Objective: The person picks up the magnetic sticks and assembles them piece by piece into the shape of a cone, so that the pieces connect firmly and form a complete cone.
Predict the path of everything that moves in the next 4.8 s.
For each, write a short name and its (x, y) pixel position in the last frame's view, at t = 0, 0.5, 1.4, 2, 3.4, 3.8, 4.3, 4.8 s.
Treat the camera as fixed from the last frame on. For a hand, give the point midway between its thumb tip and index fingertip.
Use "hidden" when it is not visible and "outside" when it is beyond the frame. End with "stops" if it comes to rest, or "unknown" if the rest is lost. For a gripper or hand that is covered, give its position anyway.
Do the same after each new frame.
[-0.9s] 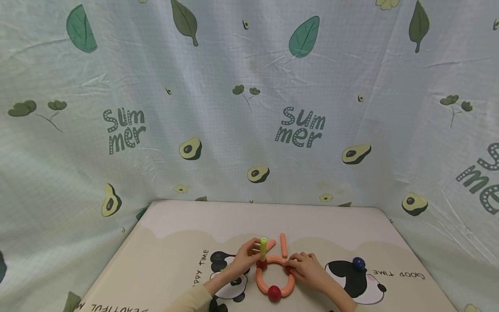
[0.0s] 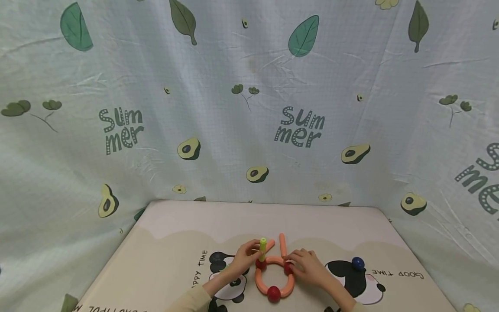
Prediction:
left hand: (262, 248) (261, 249) (261, 244) (261, 244) (261, 244) (260, 242) (255, 242) (253, 240)
right hand: (284, 264) (286, 259) (281, 246) (279, 247) (280, 246) stops

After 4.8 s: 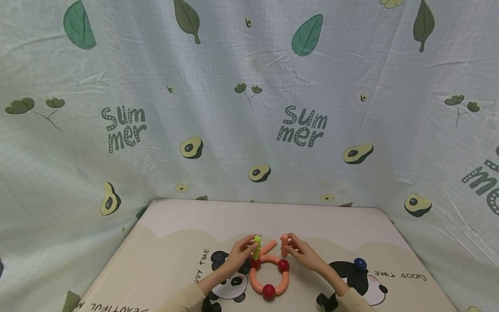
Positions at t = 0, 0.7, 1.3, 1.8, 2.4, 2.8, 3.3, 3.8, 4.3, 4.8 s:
right hand: (279, 242) (281, 245) (281, 248) (281, 247) (278, 244) (278, 239) (274, 230) (266, 228) (262, 237) (262, 243)

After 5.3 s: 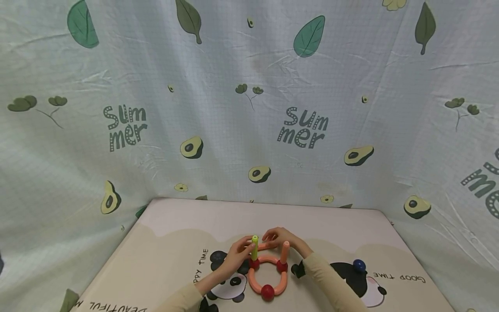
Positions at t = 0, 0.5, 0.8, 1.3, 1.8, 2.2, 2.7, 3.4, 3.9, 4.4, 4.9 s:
orange magnetic stick: (267, 246) (267, 244) (267, 243) (267, 237) (268, 232) (274, 228) (282, 226) (285, 234) (281, 246) (272, 260) (270, 272)
right hand: (262, 243) (262, 244) (263, 243) (264, 239) (265, 235) (270, 229) (277, 224) (281, 230) (277, 242) (269, 256) (265, 267)

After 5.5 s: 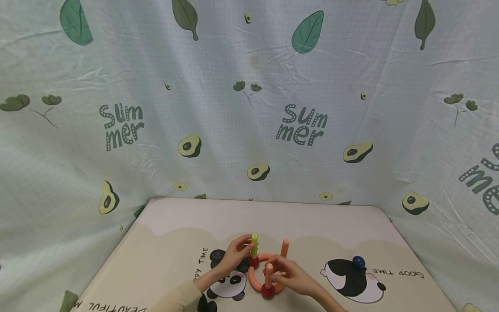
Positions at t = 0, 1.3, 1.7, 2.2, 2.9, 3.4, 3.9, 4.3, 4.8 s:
right hand: (265, 271) (282, 264) (307, 257) (332, 251) (347, 253) (348, 260) stops

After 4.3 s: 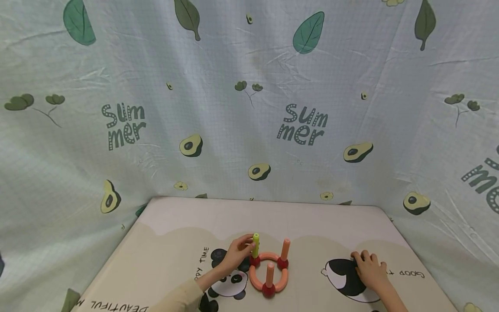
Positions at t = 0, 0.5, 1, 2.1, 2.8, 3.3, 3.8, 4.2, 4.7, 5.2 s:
blue magnetic ball: (357, 261) (355, 259) (351, 250) (323, 232) (303, 222) (284, 221) (274, 224) (266, 227) (262, 231) (262, 232)
right hand: (351, 263) (349, 260) (345, 251) (318, 233) (297, 224) (279, 224) (269, 226) (262, 230) (258, 233) (257, 234)

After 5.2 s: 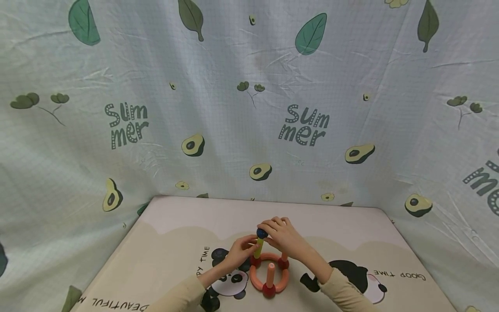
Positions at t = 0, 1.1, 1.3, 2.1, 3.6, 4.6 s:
blue magnetic ball: (262, 232) (263, 233) (263, 232) (265, 234) (273, 237) (274, 238)
right hand: (258, 234) (276, 234) (278, 235) (282, 243) (276, 243) (269, 266)

